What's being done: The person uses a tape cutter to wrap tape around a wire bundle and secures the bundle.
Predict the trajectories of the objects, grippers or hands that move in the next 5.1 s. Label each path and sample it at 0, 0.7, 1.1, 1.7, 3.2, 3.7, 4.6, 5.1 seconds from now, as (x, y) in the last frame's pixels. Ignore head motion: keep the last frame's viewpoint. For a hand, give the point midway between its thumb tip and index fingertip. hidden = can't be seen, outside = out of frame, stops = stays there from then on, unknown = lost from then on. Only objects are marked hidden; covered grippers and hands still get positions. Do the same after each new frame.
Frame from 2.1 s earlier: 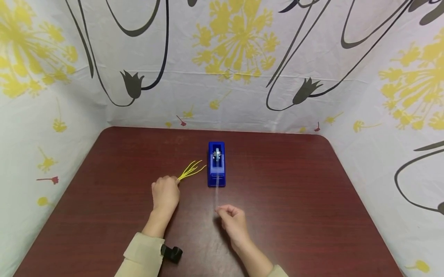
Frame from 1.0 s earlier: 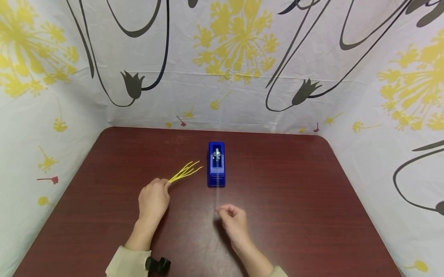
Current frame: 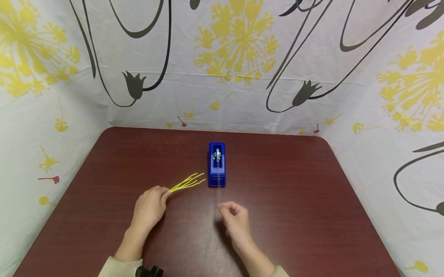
yellow wire bundle: (172, 190) (178, 194) (180, 196) (193, 198) (212, 201) (215, 200) stops
left hand: (173, 193) (180, 197) (183, 199) (194, 201) (213, 204) (215, 204) stops

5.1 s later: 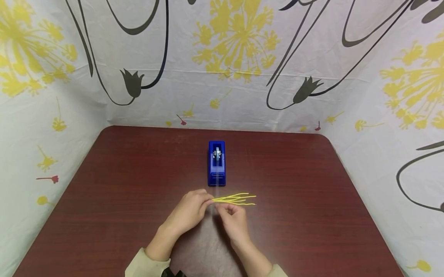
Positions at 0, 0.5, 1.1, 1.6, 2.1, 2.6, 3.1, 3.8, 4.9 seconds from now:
right hand: (220, 207) (219, 204) (220, 205) (218, 203) (218, 204) (218, 201) (218, 200) (216, 206) (221, 190)

